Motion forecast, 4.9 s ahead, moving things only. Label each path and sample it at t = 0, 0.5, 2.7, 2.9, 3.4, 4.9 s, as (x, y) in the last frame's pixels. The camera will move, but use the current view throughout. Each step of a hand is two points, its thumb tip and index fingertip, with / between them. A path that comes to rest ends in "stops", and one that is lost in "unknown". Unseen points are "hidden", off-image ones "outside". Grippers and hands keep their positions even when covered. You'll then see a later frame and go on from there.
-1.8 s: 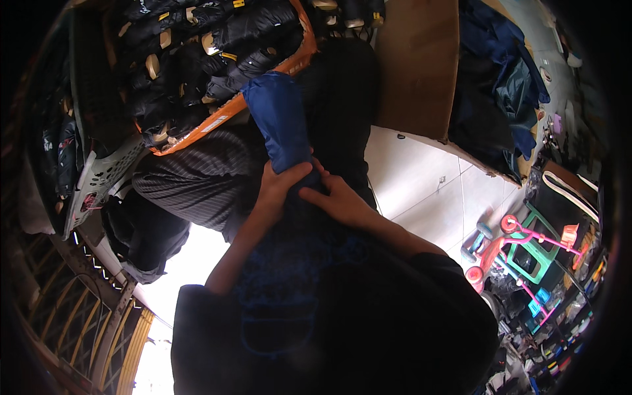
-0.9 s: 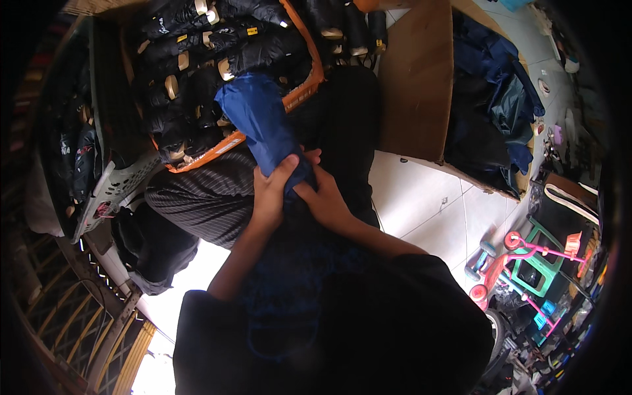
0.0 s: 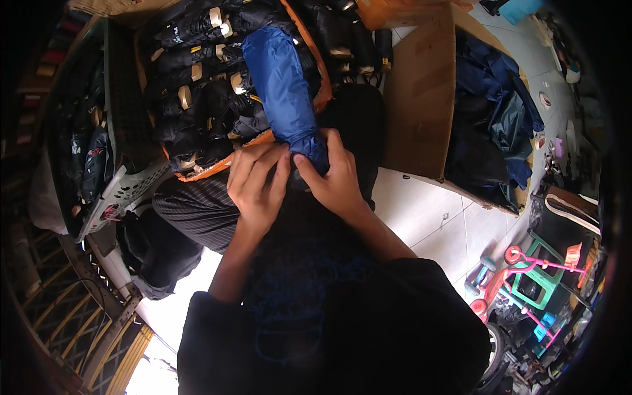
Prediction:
folded umbrella in blue sleeve: (286, 102) (282, 105) (217, 129) (222, 122) (247, 90) (246, 96)
left hand: (287, 156)/(283, 147) (289, 163)/(281, 155) (223, 118)/(226, 96) (254, 124)/(246, 114) (268, 156)/(240, 142) (241, 151)/(229, 140)
right hand: (297, 155)/(311, 138) (299, 151)/(303, 134) (261, 173)/(254, 161) (269, 164)/(263, 183) (280, 141)/(268, 158) (291, 132)/(268, 182)

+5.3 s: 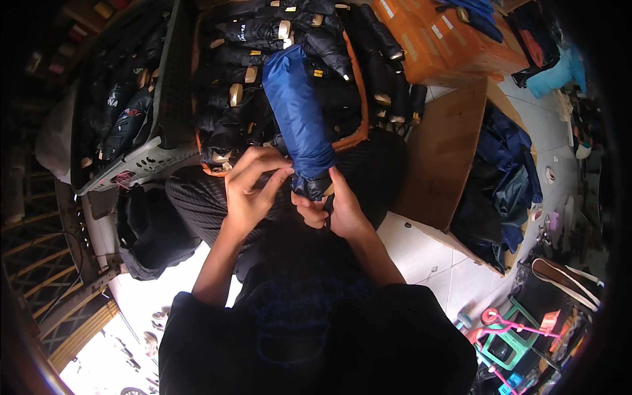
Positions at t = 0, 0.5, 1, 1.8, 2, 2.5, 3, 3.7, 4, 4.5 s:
folded umbrella in blue sleeve: (299, 118) (299, 126) (303, 126) (296, 132) (291, 131) (271, 141) (257, 129) (298, 138) (333, 146) (324, 139)
left hand: (288, 169)/(287, 161) (290, 169)/(290, 163) (297, 183)/(290, 169) (295, 195)/(290, 188) (281, 183)/(277, 158) (313, 188)/(305, 153) (317, 176)/(298, 138) (311, 180)/(300, 159) (274, 177)/(291, 151) (244, 166)/(288, 157)
right hand: (333, 160)/(306, 202) (333, 165)/(298, 198) (335, 167)/(306, 202) (333, 166)/(301, 195) (330, 164)/(298, 196) (318, 170)/(296, 213) (347, 152)/(310, 147) (351, 140)/(343, 100) (338, 115)/(334, 105) (325, 119)/(315, 120)

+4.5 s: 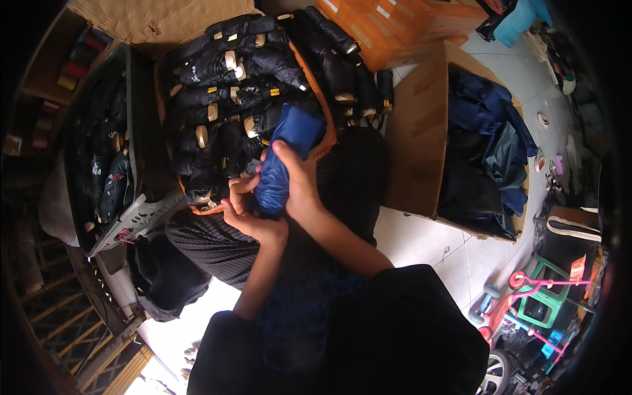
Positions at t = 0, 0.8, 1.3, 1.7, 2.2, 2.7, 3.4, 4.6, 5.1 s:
folded umbrella in blue sleeve: (283, 160) (381, 85) outside outside outside stops
black folded umbrella with white print: hidden hidden hidden hidden hidden hidden hidden (258, 160) (260, 217)
black umbrella sleeve: hidden hidden hidden hidden hidden hidden hidden (469, 164) (291, 132)
left hand: (219, 204)/(257, 185) (248, 202)/(254, 205) (251, 206)/(258, 211) (250, 201)/(255, 205) (235, 187)/(239, 190) outside (246, 107)/(248, 89) (242, 168)/(275, 157) (249, 221)/(272, 209)
right hand: (279, 141)/(273, 144) (368, 79)/(377, 80) outside/(443, 9) outside outside/(450, 11) (416, 33)/(422, 24) (389, 190)/(370, 186) (482, 167)/(488, 178) (291, 176)/(292, 158)

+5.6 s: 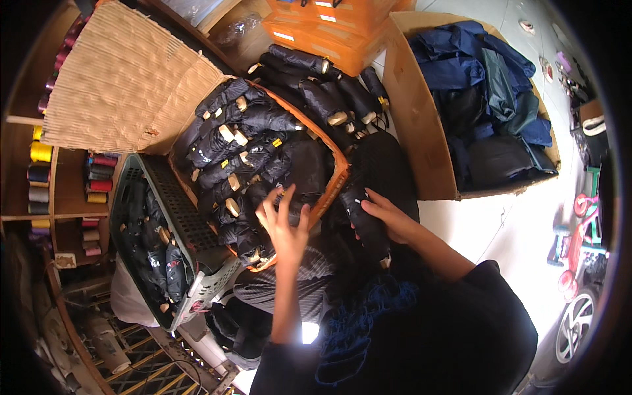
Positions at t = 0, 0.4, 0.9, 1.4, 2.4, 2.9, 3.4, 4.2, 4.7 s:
black folded umbrella with white print: (364, 222) (358, 235) (353, 226) (355, 224) (343, 226) (335, 223) (319, 257) (340, 274) (328, 276)
black umbrella sleeve: (304, 170) (299, 171) (294, 182) (297, 194) (287, 213) (292, 221) (281, 237) (312, 254) (305, 260)
left hand: (304, 209)/(295, 193) (301, 197)/(298, 196) (311, 207)/(309, 205) (312, 212)/(312, 211) (319, 225)/(315, 226) (333, 233)/(329, 234) (306, 239)/(310, 226) (348, 277)/(348, 264) (328, 274)/(332, 250)
right hand: (360, 205)/(350, 197) (355, 224)/(338, 209) (344, 226)/(331, 198) (346, 229)/(334, 202) (340, 238)/(336, 203) (342, 237)/(332, 203) (326, 261)/(322, 231) (357, 284)/(353, 264) (353, 289)/(346, 270)

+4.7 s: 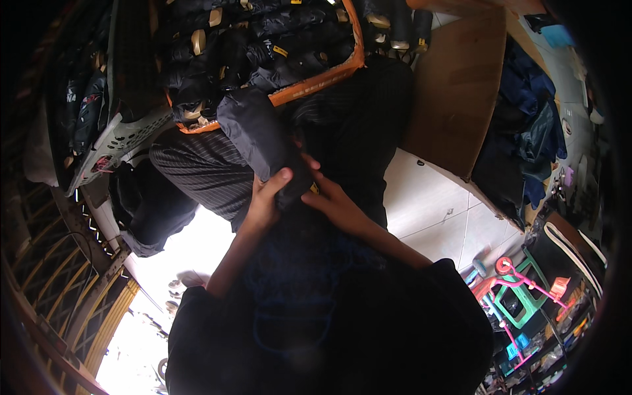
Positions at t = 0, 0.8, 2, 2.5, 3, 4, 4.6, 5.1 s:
black folded umbrella with white print: (281, 173) (263, 147) (364, 38) (398, 13) stops
black umbrella sleeve: (262, 140) (246, 129) (364, 29) (398, 11) stops
black folded umbrella with yellow tag: (195, 84) (195, 84) (195, 84) (195, 84) (205, 73) (460, 164) (518, 230) (521, 229)
black umbrella sleeve: hidden hidden hidden hidden hidden (528, 189) (504, 181) (550, 142)
left hand: (286, 171)/(298, 144) (280, 160)/(288, 133) (306, 102)/(299, 65) (222, 120)/(219, 106) (208, 97)/(185, 75) (338, 102)/(343, 94) (477, 168)/(485, 155) (529, 119)/(522, 113)
right hand: (299, 201)/(297, 175) (298, 214)/(290, 193) (363, 70)/(370, 51) (397, 31)/(414, 30) (383, 62)/(395, 48) (476, 180)/(446, 109) (530, 248)/(540, 199) (533, 256)/(533, 179)

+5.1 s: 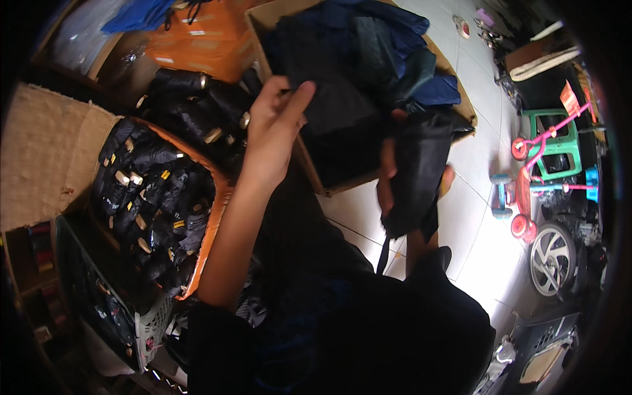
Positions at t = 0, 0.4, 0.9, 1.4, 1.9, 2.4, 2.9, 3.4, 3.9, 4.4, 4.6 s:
black folded umbrella with yellow tag: (417, 173) (248, 244) (227, 264) (236, 260) (236, 269) (237, 270) (223, 271) (230, 263) (230, 266) (244, 282) (242, 284)
black umbrella sleeve: (326, 84) (176, 211) (168, 252) (167, 252) (169, 250) (163, 248) (167, 258) (173, 269) (178, 266) (189, 272) (189, 274)
left hand: (313, 87)/(306, 89) (193, 216)/(167, 207) (217, 264)/(197, 257) (206, 263)/(184, 253) (204, 264)/(190, 255) (195, 258)/(187, 254) (200, 260)/(195, 256) (207, 262)/(202, 259) (213, 267)/(208, 261) (223, 281)/(216, 274) (228, 280)/(220, 272)
right hand: (465, 173)/(394, 107) (259, 255)/(235, 228) (234, 270)/(225, 255) (241, 265)/(231, 245) (242, 274)/(228, 252) (242, 274)/(225, 251) (224, 269)/(216, 259) (232, 268)/(218, 244) (237, 280)/(226, 245) (244, 278)/(243, 261) (244, 270)/(240, 258)

